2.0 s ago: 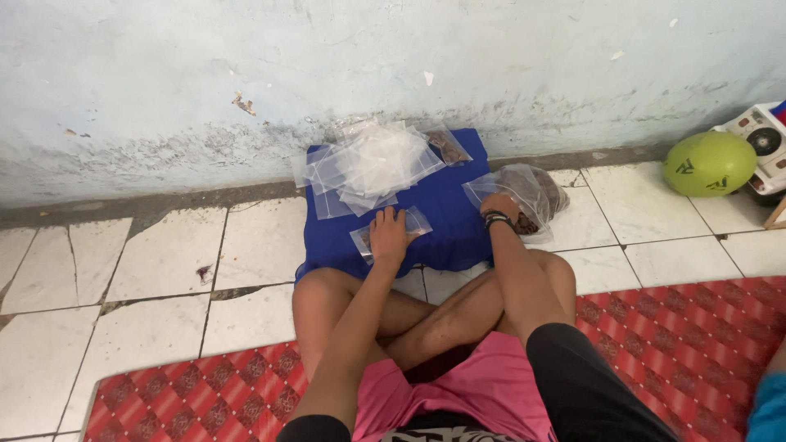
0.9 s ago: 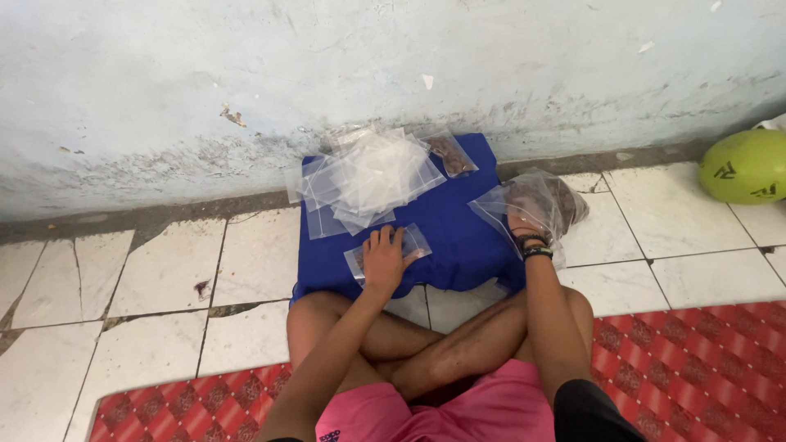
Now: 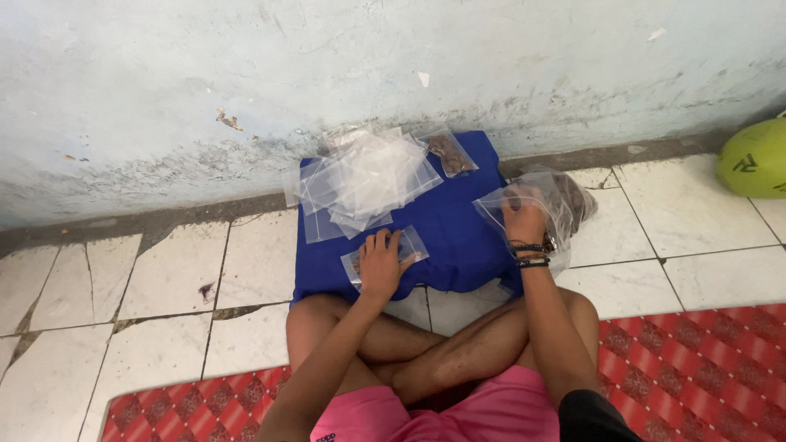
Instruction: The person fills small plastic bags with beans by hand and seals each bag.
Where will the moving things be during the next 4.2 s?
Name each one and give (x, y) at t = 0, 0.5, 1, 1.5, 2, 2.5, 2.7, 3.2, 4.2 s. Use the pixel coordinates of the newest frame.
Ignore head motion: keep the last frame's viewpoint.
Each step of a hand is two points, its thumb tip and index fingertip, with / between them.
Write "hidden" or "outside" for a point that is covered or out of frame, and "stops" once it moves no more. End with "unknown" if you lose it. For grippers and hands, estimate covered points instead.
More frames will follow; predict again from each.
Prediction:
small clear zip bag with beans: (384, 255) (384, 255) (386, 255) (412, 205) (442, 159) (450, 167) (457, 189) (428, 232) (433, 255)
handful of brown beans: (513, 200) (507, 195) (502, 213) hidden hidden hidden hidden hidden hidden
left hand: (415, 256)/(398, 234) (415, 258)/(398, 234) (416, 255)/(397, 225) (429, 200)/(406, 169) (416, 157)/(434, 85) (483, 193)/(439, 135) (482, 209)/(448, 162) (455, 227)/(434, 200) (457, 269)/(443, 231)
right hand: (506, 193)/(508, 191) (497, 185)/(506, 194) (500, 199)/(505, 211) (499, 208)/(503, 204) (503, 213)/(505, 215) (499, 221)/(500, 225) (503, 229)/(501, 231) stops

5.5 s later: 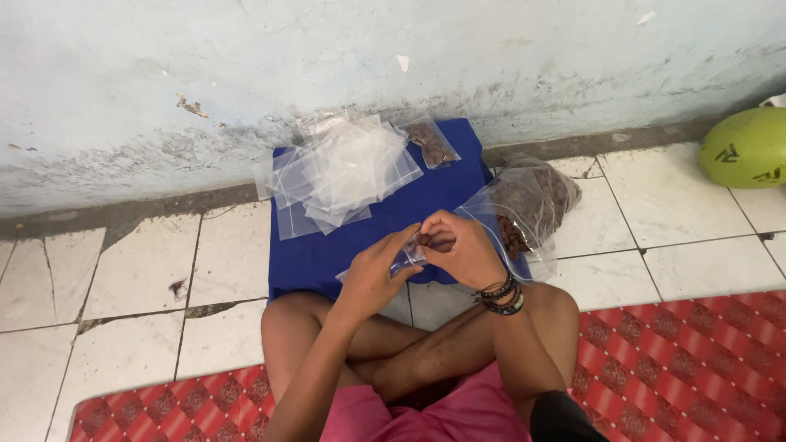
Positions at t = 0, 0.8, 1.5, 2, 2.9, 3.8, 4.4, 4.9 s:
small clear zip bag with beans: (403, 257) (409, 263) (411, 283) (407, 251) (353, 235) (364, 242) (360, 238) (361, 237)
handful of brown beans: (436, 239) (439, 242) (433, 278) hidden hidden hidden hidden hidden
left hand: (419, 269)/(420, 225) (430, 281)/(420, 250) (428, 307)/(419, 277) (427, 271)/(408, 230) (368, 240)/(333, 223) (369, 239)/(350, 232) stops
right hand: (422, 251)/(423, 232) (427, 252)/(428, 233) (421, 295)/(411, 275) (419, 236)/(407, 220) (498, 184)/(501, 193) (497, 225)/(505, 221) (494, 209)/(512, 180) (488, 192)/(496, 189)

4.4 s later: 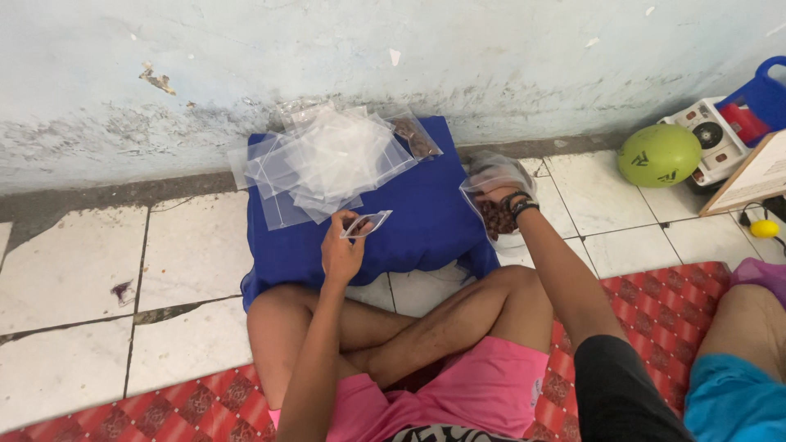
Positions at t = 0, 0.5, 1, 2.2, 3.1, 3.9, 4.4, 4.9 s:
small clear zip bag with beans: (364, 227) (366, 226) (371, 227) (370, 199) (377, 197) (377, 197) (377, 198) (384, 195)
left hand: (370, 224)/(352, 218) (372, 224)/(355, 216) (381, 226)/(352, 209) (379, 199)/(358, 194) (398, 206)/(357, 187) (391, 207)/(367, 200) (393, 205)/(371, 199) (399, 212)/(366, 196)
right hand: (472, 203)/(485, 177) (468, 187)/(475, 185) (470, 202)/(477, 211) (495, 192)/(492, 188) (478, 209)/(486, 215) (487, 216)/(494, 220) (478, 226)/(479, 218) (485, 210)/(482, 206)

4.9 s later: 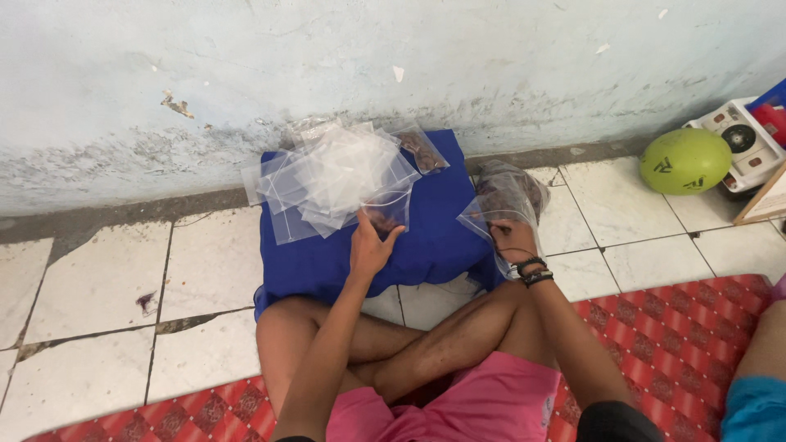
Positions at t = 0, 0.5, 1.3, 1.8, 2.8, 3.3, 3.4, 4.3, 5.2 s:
handful of brown beans: (502, 228) (500, 234) (410, 205) (409, 201) (400, 200) (399, 190) stops
left hand: (402, 228)/(370, 212) (394, 224)/(378, 220) (392, 233)/(386, 205) (401, 228)/(385, 207) (397, 227)/(380, 205) stops
right hand: (492, 224)/(490, 220) (492, 230)/(493, 228) (406, 206)/(408, 209) (403, 200)/(406, 201) (405, 204)/(401, 200) (391, 202)/(396, 190) (392, 199)/(398, 190) (388, 195)/(384, 188) (393, 196)/(382, 189)

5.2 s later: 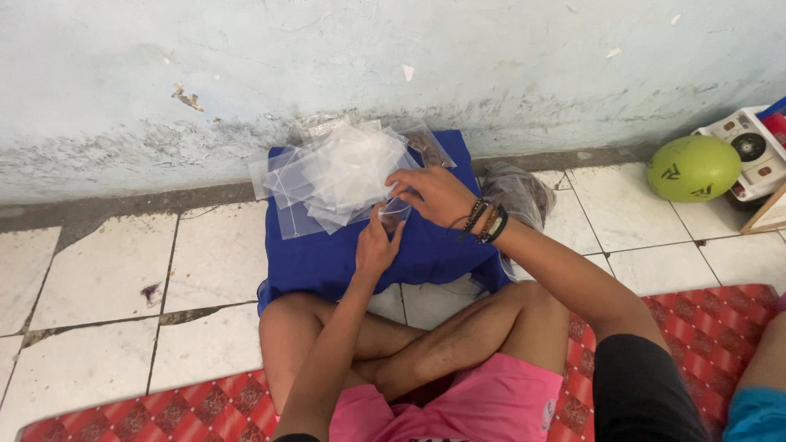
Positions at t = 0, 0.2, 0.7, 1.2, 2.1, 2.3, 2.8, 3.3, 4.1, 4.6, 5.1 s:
left hand: (404, 222)/(383, 202) (403, 223)/(383, 202) (408, 229)/(385, 204) (408, 231)/(383, 204) (413, 231)/(394, 227) stops
right hand: (401, 194)/(391, 187) (399, 193)/(395, 188) (397, 220)/(409, 208) (404, 225)/(398, 211) (453, 188)/(452, 187) (504, 226)/(501, 227) (495, 247)/(497, 247) (496, 234)/(501, 220) (493, 229)/(490, 222) stops

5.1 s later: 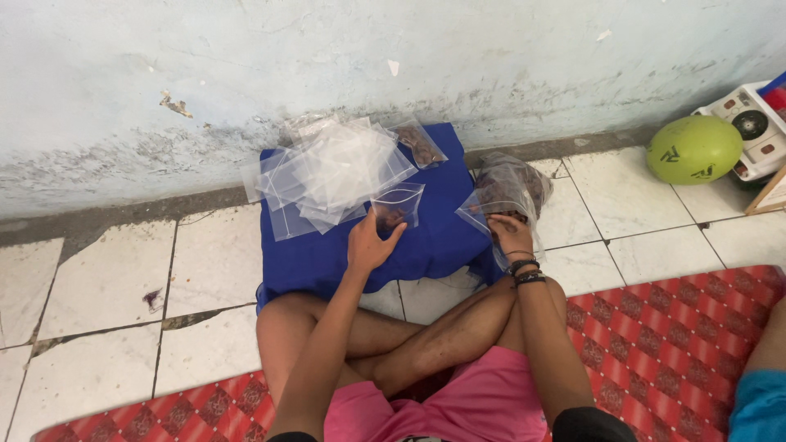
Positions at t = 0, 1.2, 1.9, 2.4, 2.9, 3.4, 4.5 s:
handful of brown beans: (510, 221) (510, 230) (476, 263) (459, 269) (441, 276) (424, 282) hidden
left hand: (405, 224)/(385, 220) (400, 222)/(378, 212) (400, 224)/(373, 211) (400, 221)/(373, 207) (397, 220)/(371, 205) (399, 220)/(374, 202) (403, 223)/(381, 201)
right hand: (488, 219)/(490, 214) (498, 222)/(499, 221) (467, 251)/(461, 248) (437, 293)/(437, 291) (425, 309)/(425, 305) (420, 288)/(415, 286) (404, 189)/(403, 193)

